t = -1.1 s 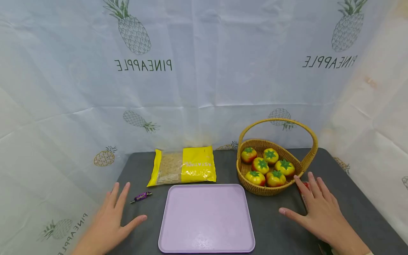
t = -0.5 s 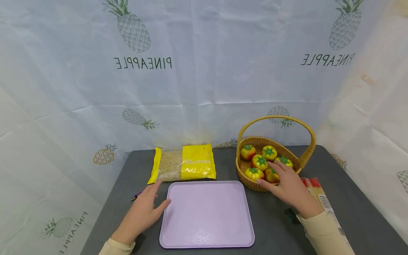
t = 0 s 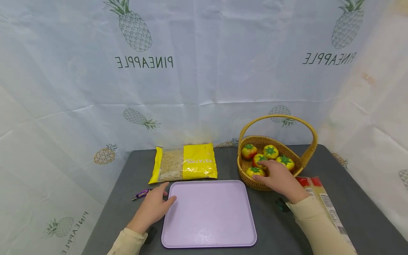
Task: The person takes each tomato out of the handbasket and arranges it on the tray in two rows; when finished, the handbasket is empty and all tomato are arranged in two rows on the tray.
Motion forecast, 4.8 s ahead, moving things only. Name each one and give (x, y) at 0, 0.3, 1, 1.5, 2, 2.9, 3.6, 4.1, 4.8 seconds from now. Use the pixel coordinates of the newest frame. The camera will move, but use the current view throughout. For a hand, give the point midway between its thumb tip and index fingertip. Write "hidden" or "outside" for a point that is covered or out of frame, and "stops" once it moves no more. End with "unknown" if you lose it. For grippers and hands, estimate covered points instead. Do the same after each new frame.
yellow-red tomato: (256, 174) (256, 174) (255, 172) (255, 167) (235, 165) (190, 188) (186, 192) stops
right hand: (257, 172) (256, 172) (255, 176) (256, 166) (236, 166) (189, 190) (184, 194) stops

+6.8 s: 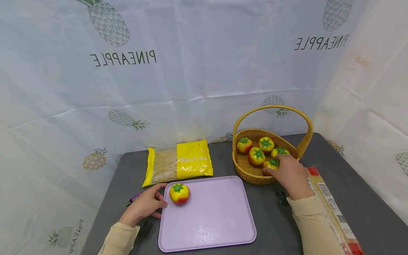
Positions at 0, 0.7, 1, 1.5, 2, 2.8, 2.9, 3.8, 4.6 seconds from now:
yellow-red tomato: (271, 166) (271, 166) (272, 163) (261, 160) (228, 170) (205, 188) (205, 187) (202, 190) (203, 190)
right hand: (272, 167) (271, 165) (271, 163) (260, 161) (226, 172) (201, 190) (201, 191) (198, 195) (198, 193)

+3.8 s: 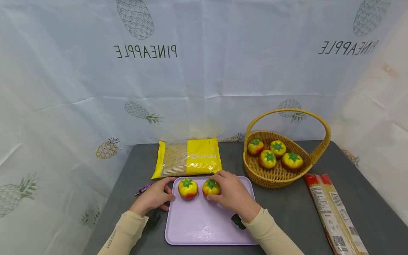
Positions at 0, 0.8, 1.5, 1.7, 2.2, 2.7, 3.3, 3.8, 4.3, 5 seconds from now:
yellow-red tomato: (293, 161) (293, 161) (293, 161) (293, 161) (293, 161) (294, 161) (291, 160) (291, 161) (291, 161) (280, 162)
right hand: (208, 193) (208, 191) (208, 190) (213, 186) (254, 167) (291, 161) (291, 160) (291, 161) (292, 162) (278, 163)

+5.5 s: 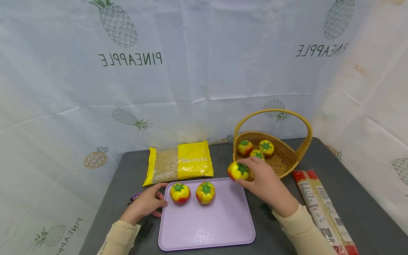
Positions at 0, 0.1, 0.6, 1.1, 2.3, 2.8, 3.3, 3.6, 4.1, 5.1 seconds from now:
yellow-red tomato: (239, 171) (236, 174) (230, 184) (228, 188) stops
right hand: (238, 174) (235, 177) (229, 188) (226, 192) (226, 192) (227, 190) (236, 179) (252, 166) (260, 158) (258, 157)

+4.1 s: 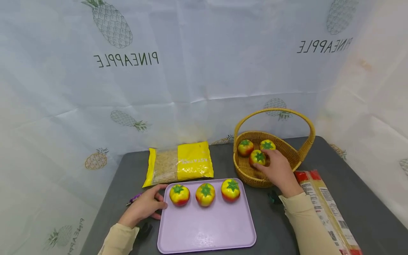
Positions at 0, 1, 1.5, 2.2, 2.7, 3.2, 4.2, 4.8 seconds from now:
yellow-red tomato: (258, 159) (258, 158) (257, 159) (258, 162) (243, 164) (212, 186) (182, 217) (178, 224)
right hand: (260, 159) (259, 158) (258, 159) (258, 161) (245, 166) (210, 192) (178, 223) (173, 230)

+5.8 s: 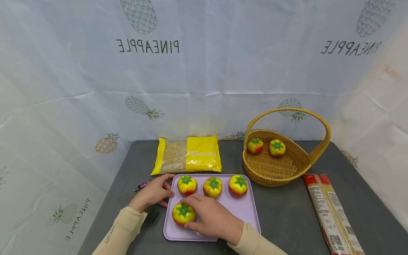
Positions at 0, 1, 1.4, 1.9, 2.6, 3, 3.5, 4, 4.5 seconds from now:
yellow-red tomato: (277, 148) (277, 148) (277, 148) (277, 148) (277, 149) (276, 149) (276, 149) (270, 154) (245, 173)
right hand: (181, 219) (246, 172) (269, 151) (273, 146) (277, 148) (275, 149) (275, 148) (267, 154) (243, 174)

